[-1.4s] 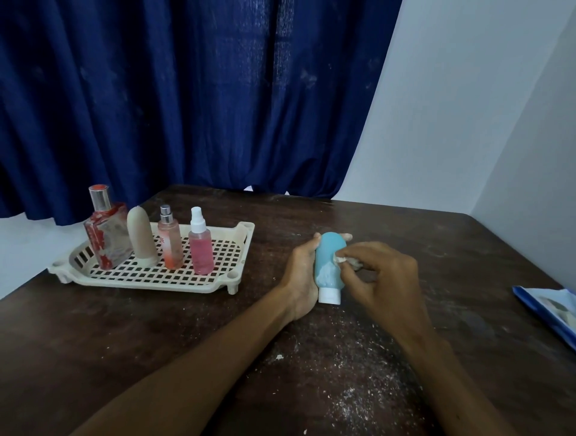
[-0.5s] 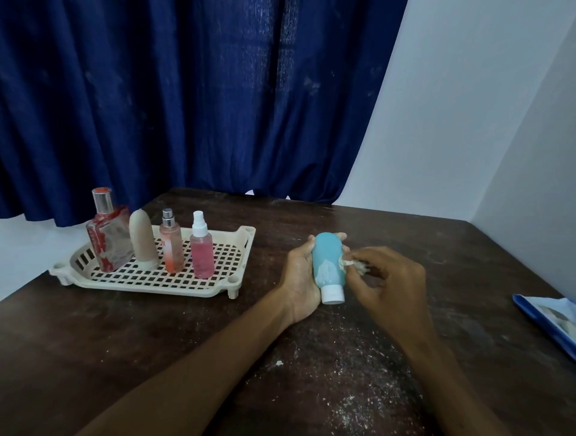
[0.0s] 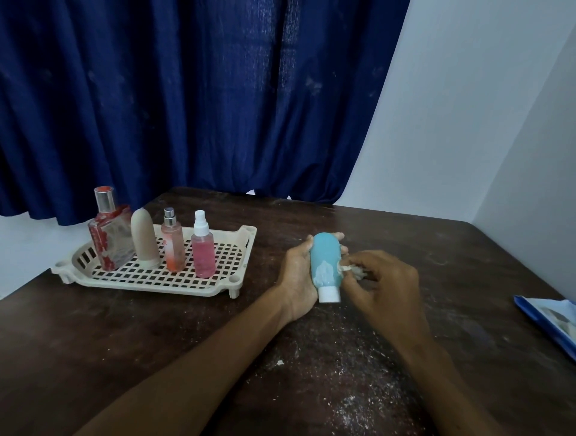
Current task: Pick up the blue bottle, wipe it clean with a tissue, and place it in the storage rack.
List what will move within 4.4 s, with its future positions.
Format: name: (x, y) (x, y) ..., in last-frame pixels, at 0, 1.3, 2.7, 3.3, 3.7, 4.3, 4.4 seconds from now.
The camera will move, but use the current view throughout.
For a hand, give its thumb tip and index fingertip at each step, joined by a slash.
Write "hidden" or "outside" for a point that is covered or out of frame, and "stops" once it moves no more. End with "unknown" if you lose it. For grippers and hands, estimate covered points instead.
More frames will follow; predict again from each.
crumpled white tissue: (353, 271) (349, 273) (348, 274) (341, 282) (342, 281) (338, 287) (339, 287)
left hand: (313, 238)/(345, 241) (320, 238)/(347, 245) (324, 238)/(343, 243) stops
right hand: (345, 275)/(345, 262) (345, 274)/(340, 263) (343, 277)/(337, 264) (338, 286)/(328, 273) (339, 286)/(328, 274) (332, 291)/(323, 280) (332, 292)/(323, 281)

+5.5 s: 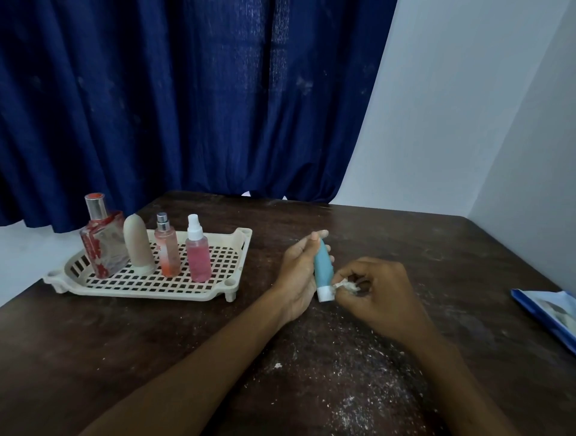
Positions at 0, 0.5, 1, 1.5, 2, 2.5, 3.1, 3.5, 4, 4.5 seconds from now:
blue bottle with white cap: (323, 269) (326, 262) (328, 267) (319, 264) (240, 231) (219, 241) (222, 248) (219, 247) (222, 252) (222, 252)
crumpled white tissue: (347, 285) (360, 276) (361, 269) (368, 263) (358, 265) (359, 265) (358, 267) (356, 267) (352, 262) (414, 291)
left hand: (317, 235)/(332, 234) (322, 231)/(335, 226) (328, 241)/(335, 229) (324, 259)/(312, 233) (239, 224)/(225, 200) (218, 234)/(206, 221) (224, 246)/(210, 237) (225, 249)/(208, 240) (290, 266)/(289, 254) (409, 287)/(406, 284)
right hand: (337, 293)/(331, 284) (355, 282)/(350, 274) (356, 273)/(352, 265) (370, 262)/(366, 253) (360, 264)/(356, 256) (360, 264)/(357, 256) (359, 267)/(354, 258) (357, 267)/(352, 260) (352, 262)/(351, 253) (424, 290)/(413, 281)

